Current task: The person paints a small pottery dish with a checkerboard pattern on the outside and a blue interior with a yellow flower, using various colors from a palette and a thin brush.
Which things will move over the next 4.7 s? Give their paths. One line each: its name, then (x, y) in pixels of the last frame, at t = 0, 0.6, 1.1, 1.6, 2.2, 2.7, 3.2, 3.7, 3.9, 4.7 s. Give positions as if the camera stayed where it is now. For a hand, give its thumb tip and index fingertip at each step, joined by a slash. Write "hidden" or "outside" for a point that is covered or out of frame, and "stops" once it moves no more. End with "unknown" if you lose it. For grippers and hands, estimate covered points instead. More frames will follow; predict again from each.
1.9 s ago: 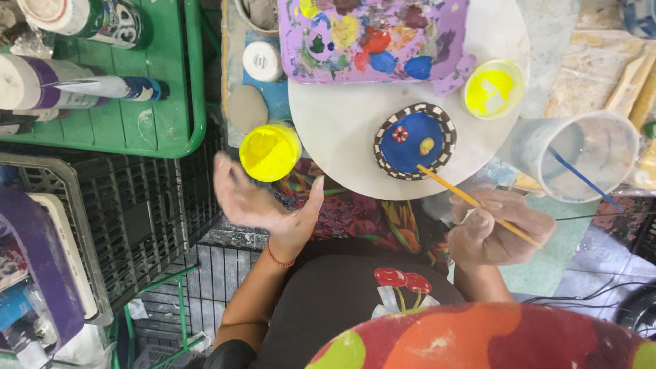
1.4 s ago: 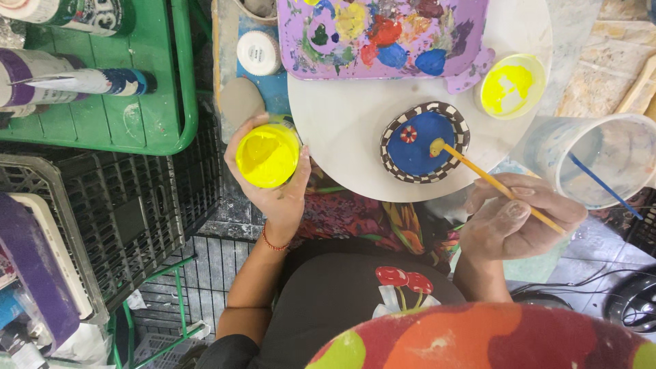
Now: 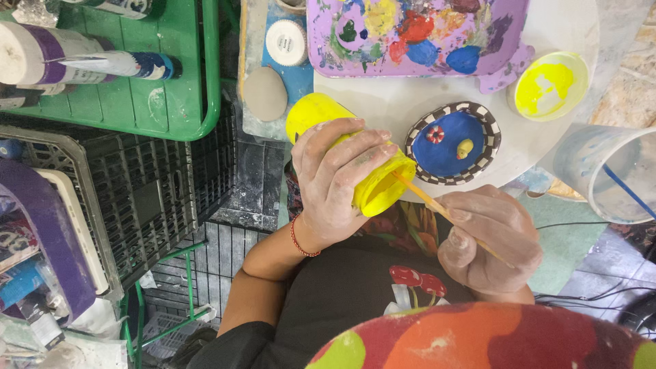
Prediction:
neon yellow paint jar: (348, 154) (346, 152) (346, 151) (345, 151) (331, 169) (330, 168) stops
thin yellow-handled paintbrush: (452, 218) (438, 207) (448, 209) (452, 196) (502, 125) (504, 72) (470, 74) (468, 84) (467, 84) (465, 77)
left hand: (401, 171)/(385, 151) (401, 171)/(378, 151) (400, 169)/(378, 146) (398, 169)/(377, 143) (379, 178)/(331, 142) stops
right hand: (456, 227)/(463, 210) (440, 214)/(445, 200) (445, 208)/(452, 199) (460, 202)/(465, 187) (527, 142)/(545, 138) (517, 77)/(529, 74) (484, 72)/(501, 68) (487, 91)/(496, 87) (486, 93)/(492, 93) (493, 88)/(496, 88)

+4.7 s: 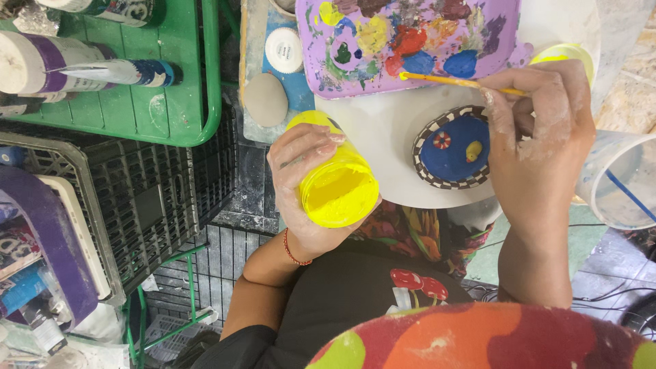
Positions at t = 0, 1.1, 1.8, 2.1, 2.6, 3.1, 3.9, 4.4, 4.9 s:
neon yellow paint jar: (332, 174) (333, 174) (333, 174) (333, 173) (334, 175) (323, 188) (302, 167) (294, 160) (285, 153)
thin yellow-handled paintbrush: (466, 84) (466, 78) (466, 76) (466, 76) (501, 93) (501, 83) (522, 116) (515, 76) (470, 59)
left hand: (381, 188)/(329, 151) (380, 188)/(330, 150) (380, 187)/(330, 151) (380, 187)/(331, 150) (380, 186)/(330, 151) (375, 194)/(321, 158) (351, 162)/(301, 132) (342, 156)/(292, 128) (324, 151)/(276, 123)
right hand: (494, 95)/(498, 95) (497, 87)/(497, 85) (495, 93)/(495, 88) (497, 100)/(495, 89) (535, 104)/(539, 104) (524, 89)/(545, 94) (543, 135)/(571, 132) (535, 106)/(535, 93) (499, 88)/(495, 75)

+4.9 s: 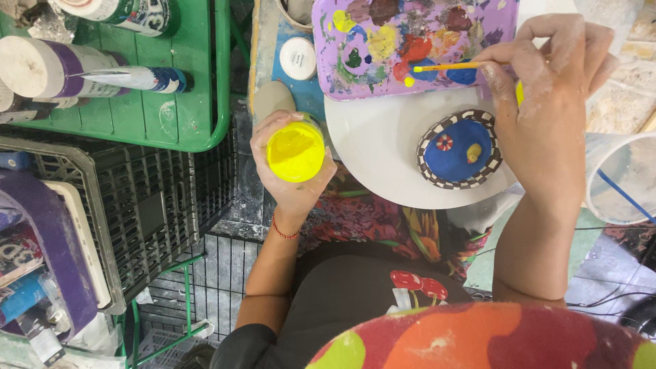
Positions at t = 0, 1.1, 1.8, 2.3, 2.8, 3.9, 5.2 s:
neon yellow paint jar: (296, 149) (294, 145) (288, 184) (230, 159) (117, 100) (134, 119) (134, 119)
white jar lid with yellow paint inside: (521, 92) (572, 68) (293, 203) (215, 168) (91, 99) (88, 124) (88, 124)
thin yellow-handled paintbrush: (466, 66) (459, 54) stops
blue-handled paintbrush: (624, 195) (624, 195) (624, 195) (624, 195) (624, 195) (624, 195) outside
checkered pottery dish with blue interior: (460, 150) (460, 150) (460, 150) (460, 150) (460, 150) (460, 150) (457, 134)
left hand: (329, 151)/(286, 122) (334, 143)/(283, 117) (330, 184)/(292, 145) (270, 154)/(227, 130) (146, 85)/(72, 96) (465, 187)/(469, 106) (461, 168)/(457, 96)
right hand: (493, 93)/(489, 81) (553, 108)/(618, 50) (327, 219)/(278, 176) (225, 194)/(233, 130) (219, 179)/(199, 108) (604, 253)/(638, 260) (626, 182)/(619, 177)

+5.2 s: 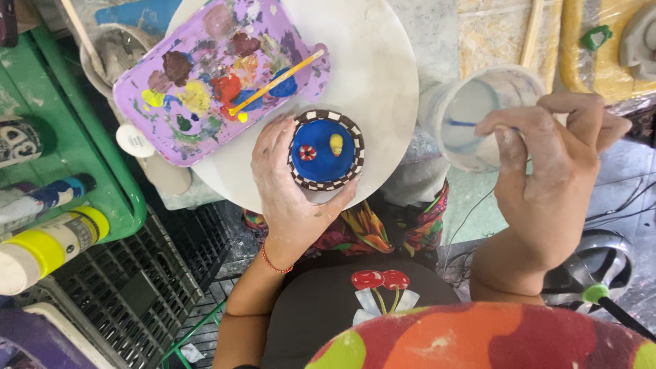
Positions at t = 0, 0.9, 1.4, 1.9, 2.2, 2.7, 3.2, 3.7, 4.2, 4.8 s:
blue-handled paintbrush: (474, 124) (553, 127) (547, 130) (562, 122) (561, 133) (570, 141) (564, 152) (597, 98) (243, 140) (428, 87)
left hand: (351, 175)/(289, 125) (352, 176)/(291, 129) (352, 174)/(291, 127) (358, 176)/(293, 124) (357, 176)/(294, 124) (358, 176)/(295, 126) (358, 177)/(292, 128) (299, 204)/(248, 176) (185, 219)/(159, 211) outside
right hand: (511, 132)/(501, 130) (651, 197)/(621, 174) (631, 211)/(613, 178) (648, 202)/(606, 164) (636, 226)/(607, 180) (623, 233)/(619, 212) outside/(623, 184) (648, 202)/(627, 173) (303, 215)/(320, 213) (466, 189)/(510, 187)

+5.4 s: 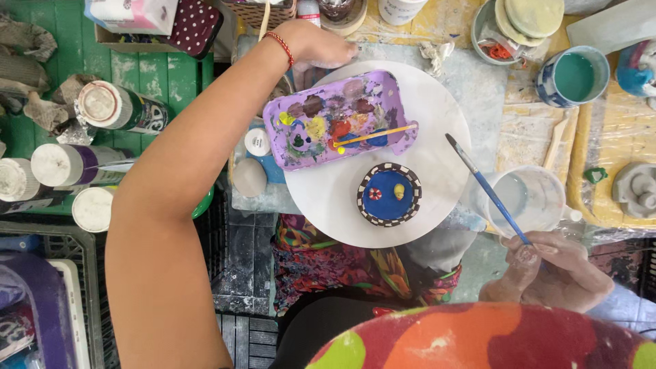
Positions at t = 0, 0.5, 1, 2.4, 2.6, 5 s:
blue-handled paintbrush: (488, 191) (477, 193) (468, 176) (394, 191) (411, 200) (431, 212)
crumpled white tissue: hidden hidden (380, 15) (370, 186) (371, 185) hidden
right hand: (517, 263)/(545, 241) (521, 246)/(547, 250) (505, 239)/(510, 219) (444, 209)/(450, 205) (461, 216)/(469, 213) (477, 250)/(473, 238)

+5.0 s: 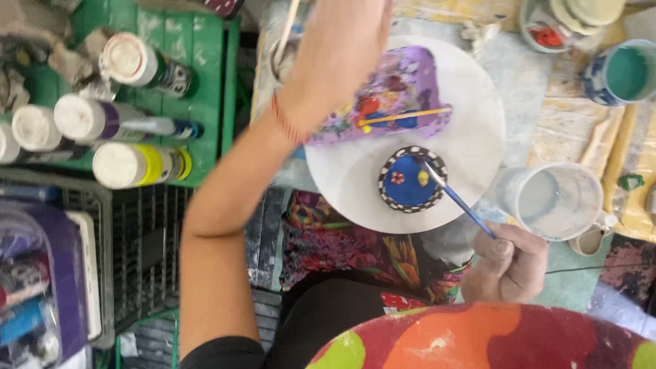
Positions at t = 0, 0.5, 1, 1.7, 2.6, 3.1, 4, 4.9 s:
blue-handled paintbrush: (459, 202) (324, 173) (329, 186) (357, 170) (399, 184) (413, 174) (378, 262) (382, 238)
small white paint bottle: (293, 116) (293, 116) (293, 116) (280, 124) (305, 219) (319, 202) (331, 200) (333, 202)
small white bottle cap: (291, 110) (291, 110) (291, 110) (286, 113) (369, 216) (354, 196) stops
right hand: (504, 244)/(499, 233) (368, 201)/(375, 192) (356, 214)/(352, 197) (353, 223)/(367, 205) (361, 227)/(369, 227) (392, 243)/(395, 226) (389, 299)/(393, 288) (381, 240)/(381, 232)

